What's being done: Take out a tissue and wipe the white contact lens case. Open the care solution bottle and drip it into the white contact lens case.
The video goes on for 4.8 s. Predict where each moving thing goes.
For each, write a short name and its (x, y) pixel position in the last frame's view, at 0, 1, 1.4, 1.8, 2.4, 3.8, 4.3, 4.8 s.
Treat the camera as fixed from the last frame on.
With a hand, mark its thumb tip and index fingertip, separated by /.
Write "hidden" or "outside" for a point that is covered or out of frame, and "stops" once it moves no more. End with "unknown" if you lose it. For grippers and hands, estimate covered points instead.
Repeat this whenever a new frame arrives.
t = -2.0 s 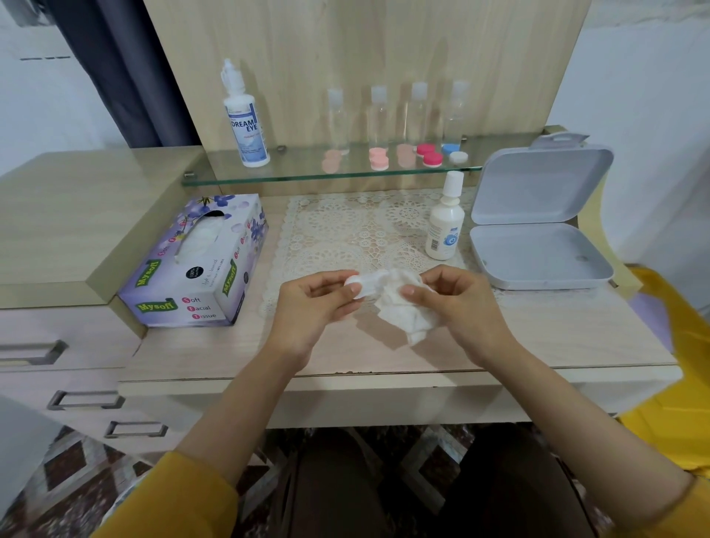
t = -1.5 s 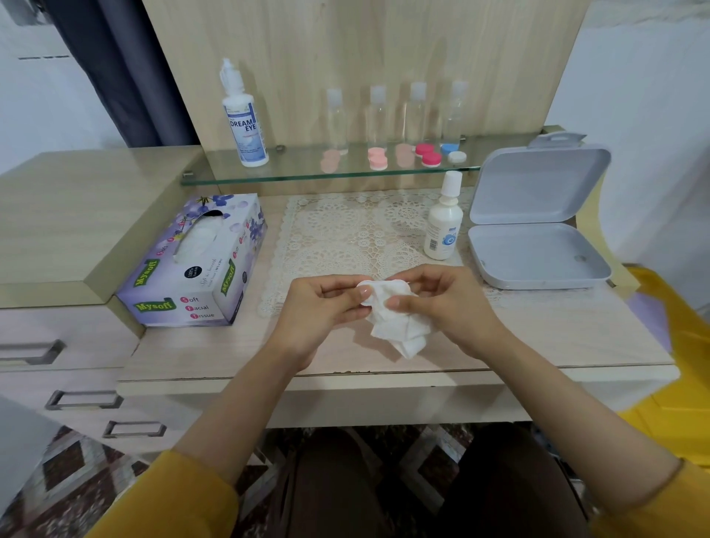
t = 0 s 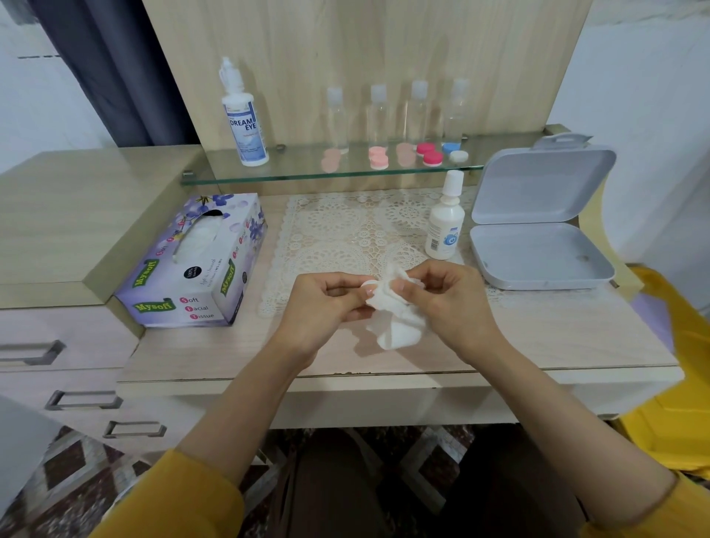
white tissue: (397, 308) (430, 308) (425, 319) (247, 416) (141, 512) outside hidden hidden
left hand: (374, 289)/(380, 281) (376, 291)/(378, 276) (371, 293)/(370, 271) (175, 371)/(182, 356) outside outside/(112, 520) (286, 337)/(290, 322) (323, 297)/(321, 276)
right hand: (389, 284)/(399, 288) (429, 281)/(430, 291) (424, 281)/(428, 292) (244, 368)/(246, 380) (126, 493)/(128, 494) (137, 462)/(153, 444) (373, 295)/(365, 289) (464, 271)/(459, 266)

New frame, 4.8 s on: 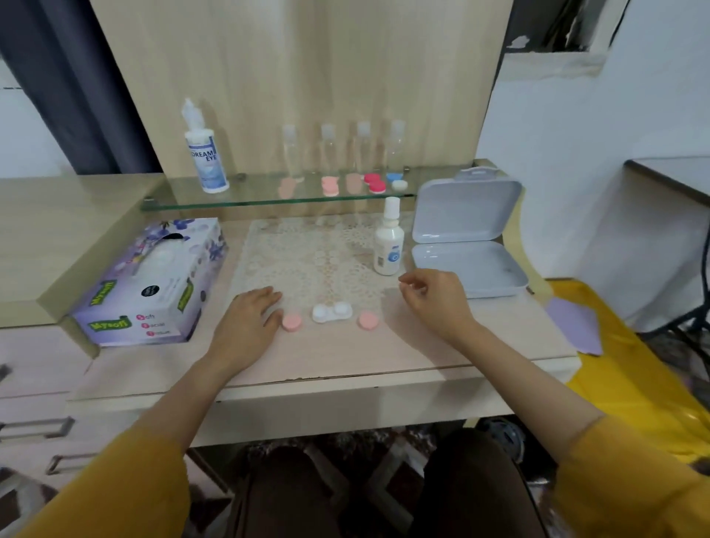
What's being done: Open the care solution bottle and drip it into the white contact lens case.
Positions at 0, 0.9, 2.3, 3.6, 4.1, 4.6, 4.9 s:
small white care solution bottle: (388, 245) (384, 249) (367, 273) (376, 265) (365, 285) (358, 289) (357, 288)
white bottle cap: (392, 207) (390, 209) (368, 235) hidden (262, 297) stops
left hand: (279, 311)/(277, 292) (279, 308)/(278, 289) (357, 234)/(388, 221) (313, 299)/(301, 283) (328, 320)/(323, 302) stops
right hand: (403, 283)/(400, 279) (369, 243)/(391, 233) (354, 277)/(370, 252) (366, 286)/(368, 249) (379, 293)/(360, 265) (378, 291)/(350, 271) (365, 285)/(338, 263)

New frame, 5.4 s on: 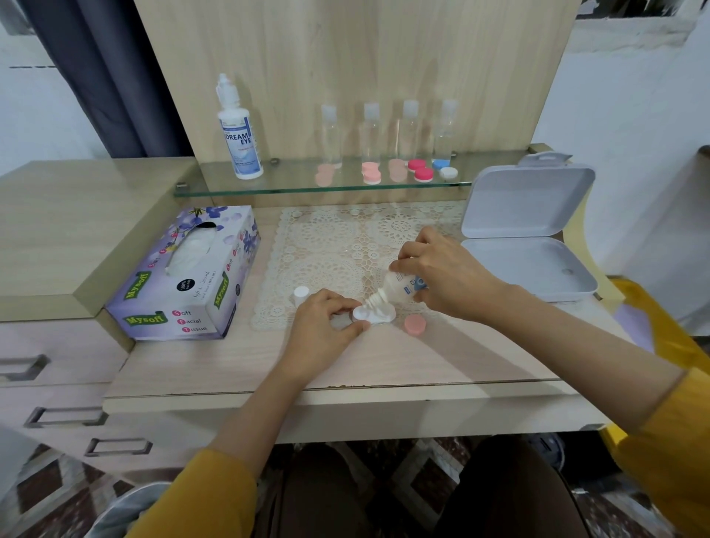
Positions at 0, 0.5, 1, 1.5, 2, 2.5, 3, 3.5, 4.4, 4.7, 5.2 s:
small white care solution bottle: (402, 286) (402, 286) (416, 280) (424, 286) (425, 286) (425, 286) (433, 272) (435, 281) stops
white bottle cap: (301, 294) (301, 294) (301, 294) (301, 294) (301, 294) (301, 294) (301, 294) (338, 271) (426, 218) (447, 224) (449, 240)
left hand: (369, 320)/(365, 303) (368, 320)/(364, 303) (369, 319)/(365, 303) (368, 320)/(364, 303) (367, 320)/(364, 304) (367, 320)/(364, 304) (367, 319)/(362, 300) (332, 291)/(323, 296) (433, 223)/(431, 199) (454, 231)/(458, 207) (444, 249)/(471, 234)
right hand: (408, 282)/(380, 257) (411, 280)/(388, 260) (423, 296)/(403, 256) (431, 287)/(404, 256) (432, 284)/(405, 255) (429, 283)/(405, 255) (428, 291)/(426, 256) (422, 289)/(437, 261) (425, 298)/(450, 269) stops

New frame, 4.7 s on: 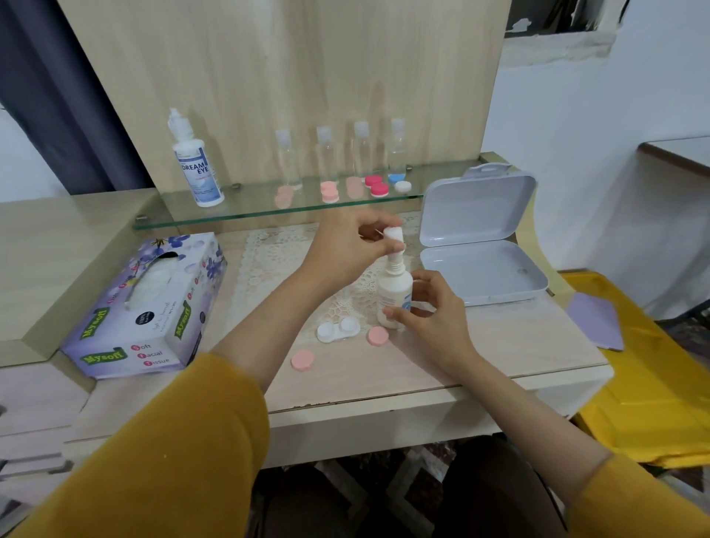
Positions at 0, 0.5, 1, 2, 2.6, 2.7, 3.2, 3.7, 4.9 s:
small white care solution bottle: (394, 295) (393, 295) (394, 294) (393, 292) (395, 255) stops
white bottle cap: (393, 238) (396, 254) (396, 251) (393, 252) (398, 218) stops
pink lens case cap: (303, 359) (303, 359) (303, 359) (303, 359) (303, 359) (303, 359) (303, 359) (299, 351) (327, 332)
left hand: (401, 244)/(403, 221) (395, 262)/(417, 245) (413, 259)/(412, 234) (368, 254)/(374, 236) (285, 323)/(282, 305) (285, 322)/(282, 304) (288, 326)/(287, 319) (318, 361)/(309, 342) (338, 340)/(326, 326)
right hand: (385, 310)/(406, 278) (385, 310)/(404, 279) (384, 310)/(404, 278) (383, 306)/(396, 264) (384, 261)/(405, 233) (383, 262)/(405, 232) (377, 290)/(387, 270) (340, 330)/(343, 310) (340, 329)/(340, 318)

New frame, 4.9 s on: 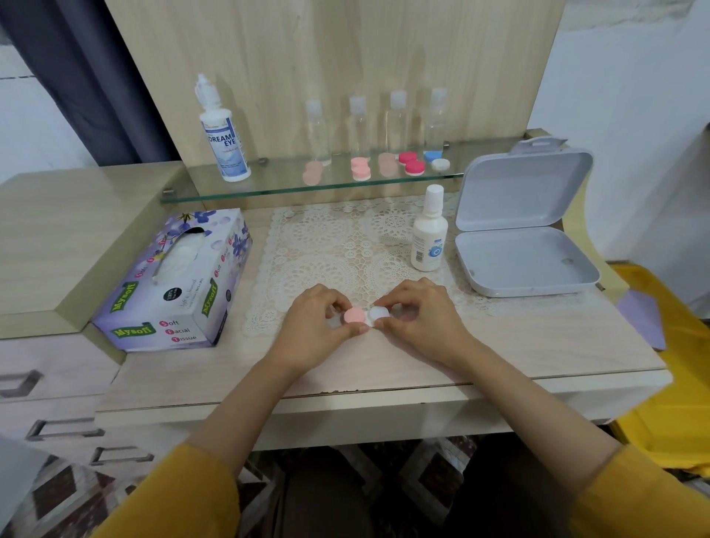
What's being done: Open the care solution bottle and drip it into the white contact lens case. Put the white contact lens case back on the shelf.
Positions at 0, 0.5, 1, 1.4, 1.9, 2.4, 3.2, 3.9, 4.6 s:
white contact lens case: (367, 317) (367, 317) (368, 318) (367, 319) (368, 321) (368, 322) (367, 322) (358, 314) (338, 179)
pink lens case cap: (355, 316) (355, 315) (356, 316) (354, 318) (355, 318) (356, 319) (355, 320) (353, 321) (336, 184)
pink lens case cap: (408, 323) (408, 323) (408, 323) (406, 318) (380, 316) (379, 316) (379, 319) (364, 304) (338, 172)
left hand: (367, 326)/(354, 311) (367, 321)/(358, 308) (367, 325)/(354, 296) (359, 329)/(354, 300) (362, 326)/(359, 307) (362, 326)/(360, 310) (361, 326)/(360, 311) (356, 325)/(356, 312) (343, 181)/(334, 178)
right hand: (369, 314)/(369, 303) (368, 314)/(369, 304) (379, 329)/(384, 297) (401, 323)/(399, 313) (379, 316)/(364, 312) (377, 324)/(366, 303) (377, 320)/(379, 315) (402, 312)/(402, 284) (402, 318)/(402, 299)

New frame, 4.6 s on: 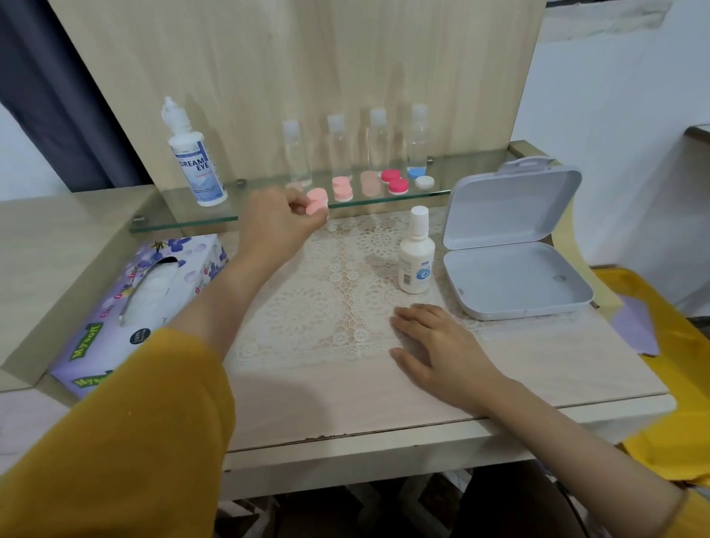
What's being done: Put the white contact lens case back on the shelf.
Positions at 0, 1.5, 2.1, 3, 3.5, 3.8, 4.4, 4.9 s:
pink lens case cap: (316, 207) (320, 191) (319, 193) stops
contact lens case with pink caps: (342, 189) (342, 189) (342, 189) (345, 332) (353, 344) stops
left hand: (323, 205)/(314, 201) (339, 179)/(331, 169) (352, 184)/(350, 175) (347, 348)/(352, 335) (351, 352)/(354, 322) (341, 347)/(349, 323) (348, 342)/(345, 328) (349, 352)/(343, 328)
right hand: (391, 349)/(391, 324) (393, 349)/(395, 326) (392, 350)/(394, 327) (391, 349)/(391, 318) (372, 336)/(353, 310) (361, 347)/(358, 330) (362, 345)/(362, 332) (361, 346)/(364, 331)

